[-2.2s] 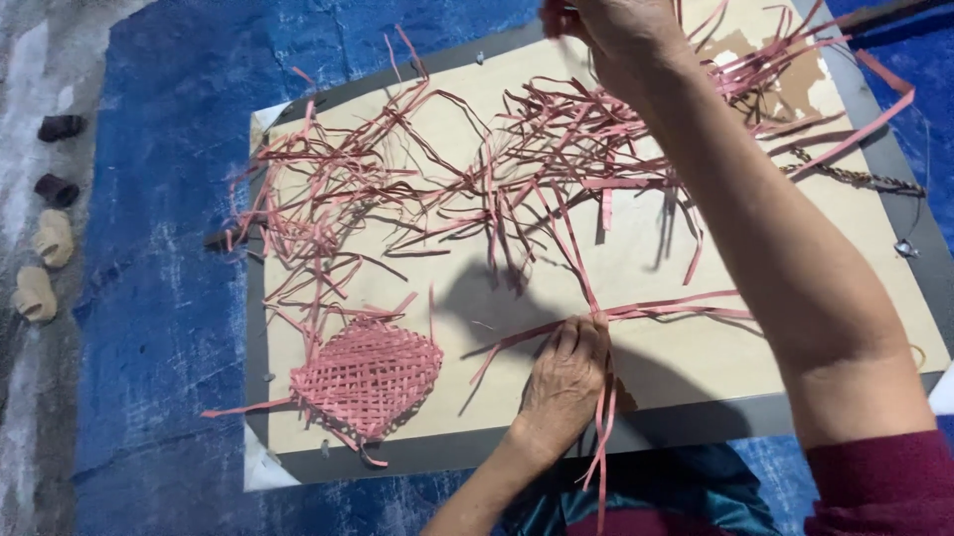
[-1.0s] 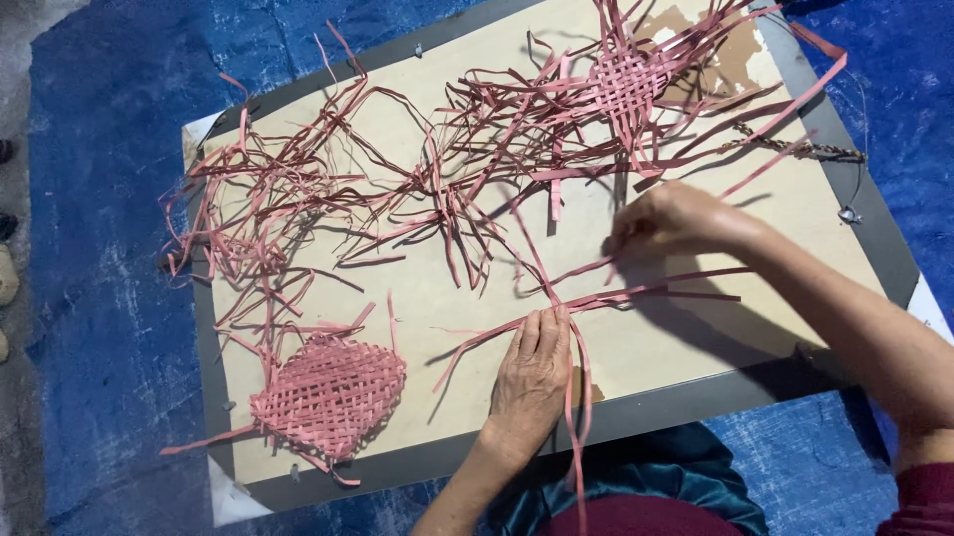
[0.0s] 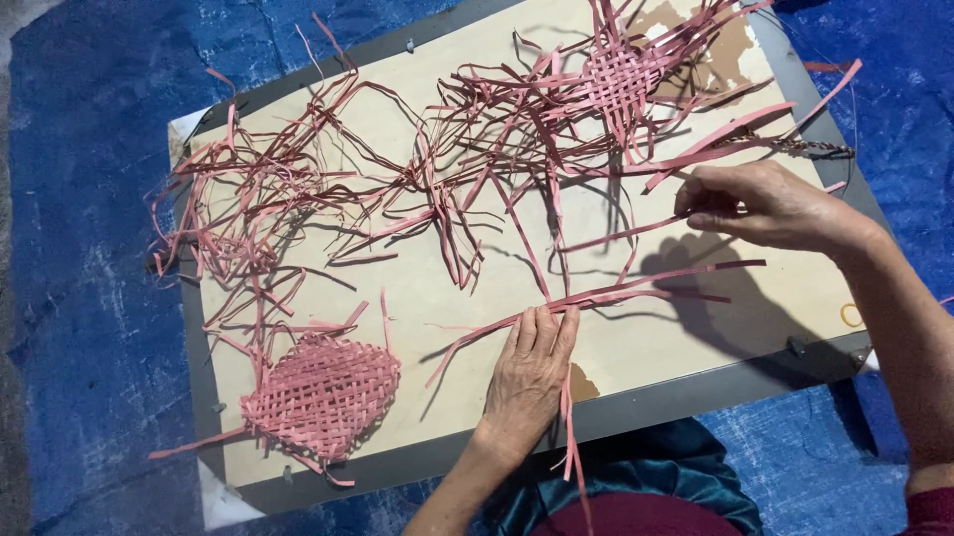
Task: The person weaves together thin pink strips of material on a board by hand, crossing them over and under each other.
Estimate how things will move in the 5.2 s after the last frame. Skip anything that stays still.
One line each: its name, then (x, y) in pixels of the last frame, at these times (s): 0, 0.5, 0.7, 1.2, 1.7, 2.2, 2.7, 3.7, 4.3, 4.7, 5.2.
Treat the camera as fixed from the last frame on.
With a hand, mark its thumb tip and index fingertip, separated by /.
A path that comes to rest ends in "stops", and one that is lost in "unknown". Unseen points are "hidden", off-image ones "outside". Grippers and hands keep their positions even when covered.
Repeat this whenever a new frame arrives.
long thin pink strip: (686, 217) (657, 236) (675, 226) (675, 226) (675, 226) (675, 226) (675, 226) (650, 239) (710, 220) (797, 210) (713, 228)
dark braided cord: (794, 146) (794, 146) (794, 146) (794, 146) (794, 146) (794, 146) (794, 146) (794, 146) (837, 177) (777, 186) (794, 183)
left hand: (555, 351)/(573, 307) (548, 352)/(573, 311) (559, 355)/(571, 316) (555, 357)/(573, 313) (559, 361)/(569, 332) (569, 356)/(570, 313) (560, 352)/(565, 308) stops
right hand: (690, 225)/(683, 217) (642, 233)/(623, 212) (604, 300)/(581, 281) (608, 298)/(562, 290) (600, 298)/(567, 295) (600, 382)/(584, 368) (585, 388)/(576, 379) (641, 267)/(638, 235) (707, 224)/(716, 222) (829, 168)/(835, 175) (725, 217)/(723, 218)

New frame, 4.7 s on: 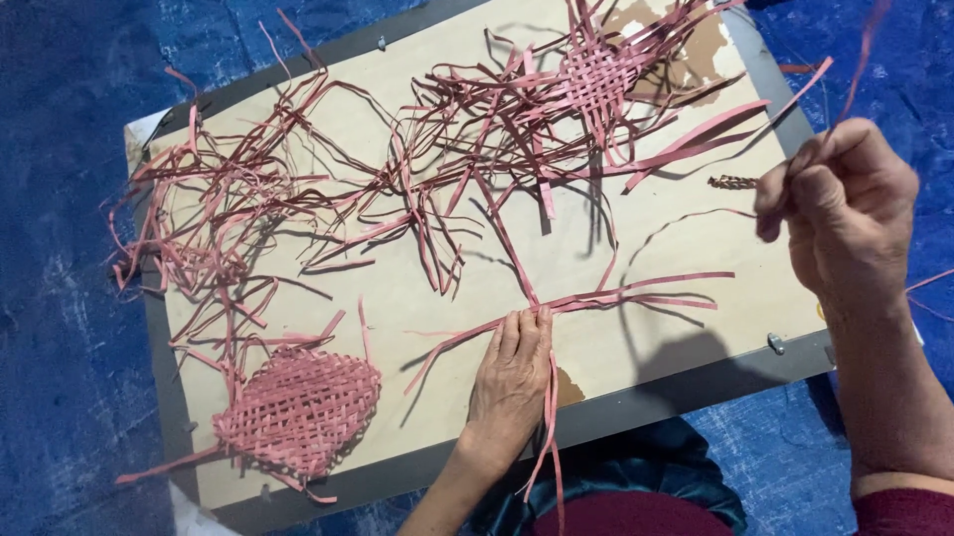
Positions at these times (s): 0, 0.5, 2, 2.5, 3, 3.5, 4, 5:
long thin pink strip: (775, 208) (692, 226) (570, 265) (524, 290) (534, 284) (528, 295) (542, 289) (532, 298)
right hand: (803, 165)/(808, 171) (703, 213)/(700, 215) (587, 292)/(594, 266) (543, 275)/(531, 268) (557, 286)/(559, 288) (548, 303)/(551, 296) (636, 252)/(642, 257) (565, 325)/(527, 285)

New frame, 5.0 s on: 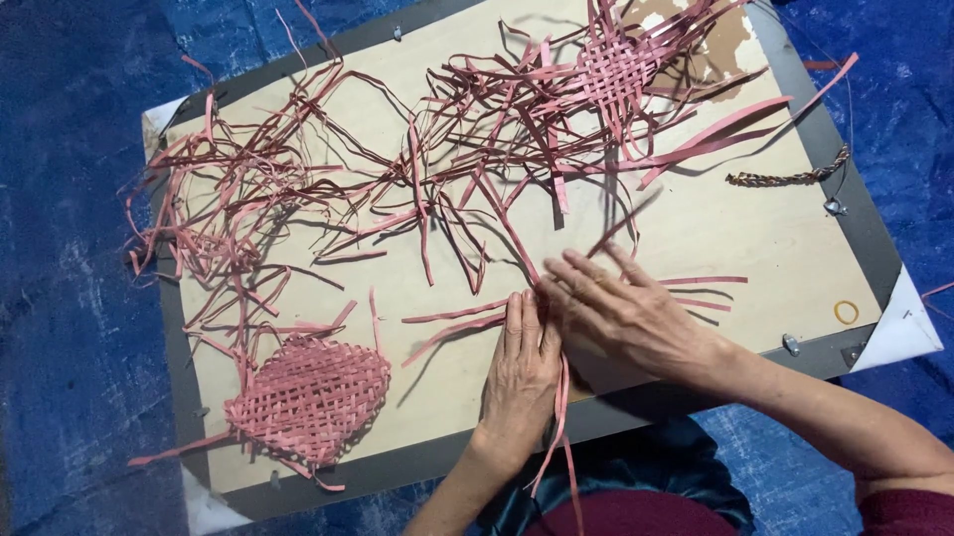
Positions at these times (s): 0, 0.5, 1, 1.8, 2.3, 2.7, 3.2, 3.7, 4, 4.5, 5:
long thin pink strip: (549, 292) (550, 286) (554, 287) (554, 288) (554, 288) (553, 289) (552, 287) (550, 287) (545, 287) (554, 270) (530, 268)
crossed pink strips weave: (549, 307) (549, 303) (551, 301) (551, 302) (551, 303) (552, 302) (552, 303) (545, 305) (544, 306) (533, 297) (520, 295)
crinkled pink strip: hidden hidden hidden hidden hidden hidden hidden hidden hidden (351, 155) (347, 123)
left hand: (541, 352)/(553, 304) (546, 349)/(554, 302) (546, 351)/(557, 302) (540, 349)/(551, 300) (544, 353)/(549, 298) (533, 354)/(551, 302) (541, 350)/(552, 302) (543, 353)/(551, 305) (527, 371)/(528, 384) (540, 357)/(535, 296) (531, 338)/(533, 296)
right hand: (577, 321)/(540, 280) (590, 295)/(566, 279) (590, 294)/(567, 277) (578, 313)/(571, 292) (574, 315)/(565, 279) (598, 299)/(569, 285) (574, 372)/(561, 357) (572, 317)/(554, 310) (483, 236)/(461, 226) (359, 161)/(353, 166) (349, 125)/(354, 117)

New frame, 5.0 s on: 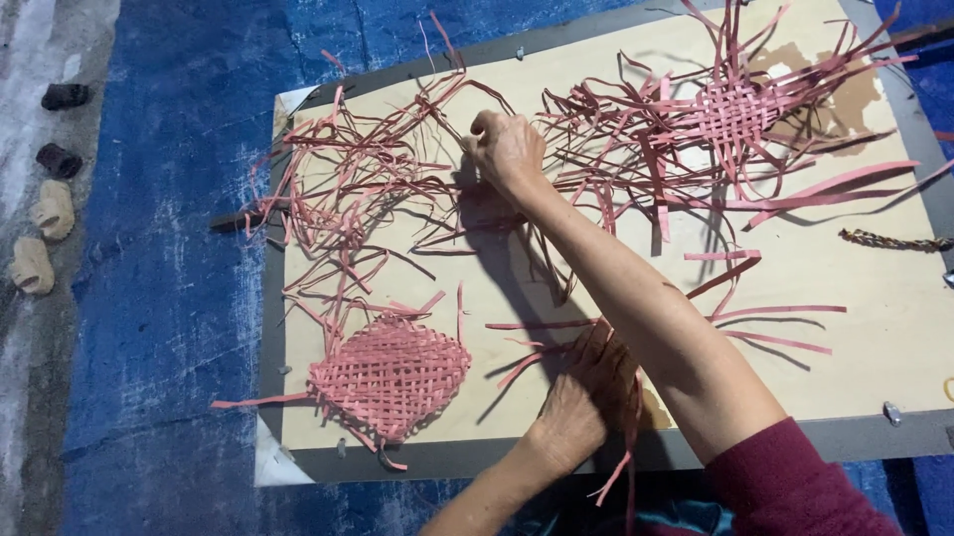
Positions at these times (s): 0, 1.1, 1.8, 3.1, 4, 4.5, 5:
crinkled pink strip: (468, 141) (550, 119) (592, 69) (664, 77) (744, 88) (779, 90) (665, 110)
right hand: (469, 144)/(475, 137) (565, 122)/(567, 137) (604, 56)/(604, 79) (671, 65)/(667, 94) (751, 99)/(747, 107) (793, 103)/(786, 106) (756, 72)/(754, 75)

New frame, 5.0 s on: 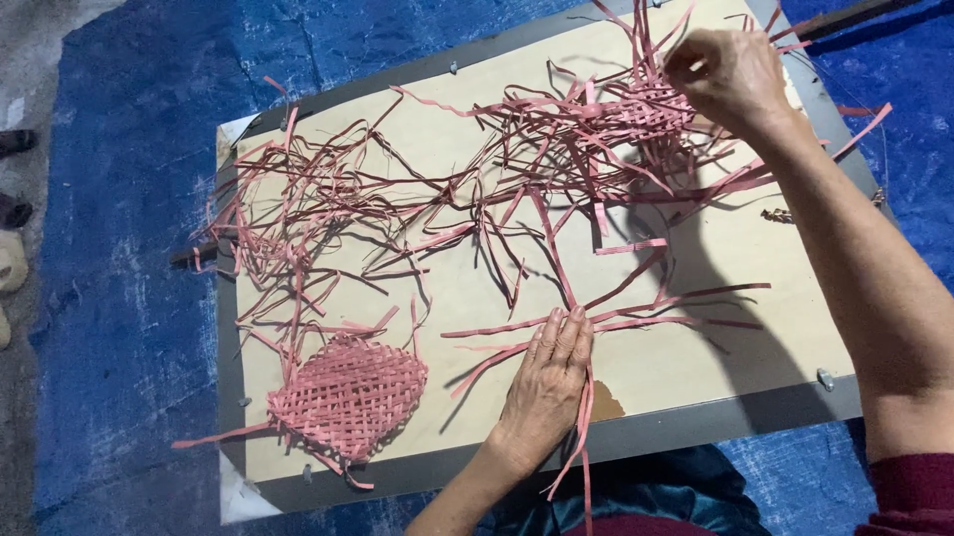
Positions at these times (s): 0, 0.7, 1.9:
crinkled pink strip: (596, 107) (568, 113) hidden
slender pink strip: hidden (340, 160) (415, 93)
right hand: (670, 66)/(669, 69) (361, 162)/(353, 178) (428, 95)/(420, 91)

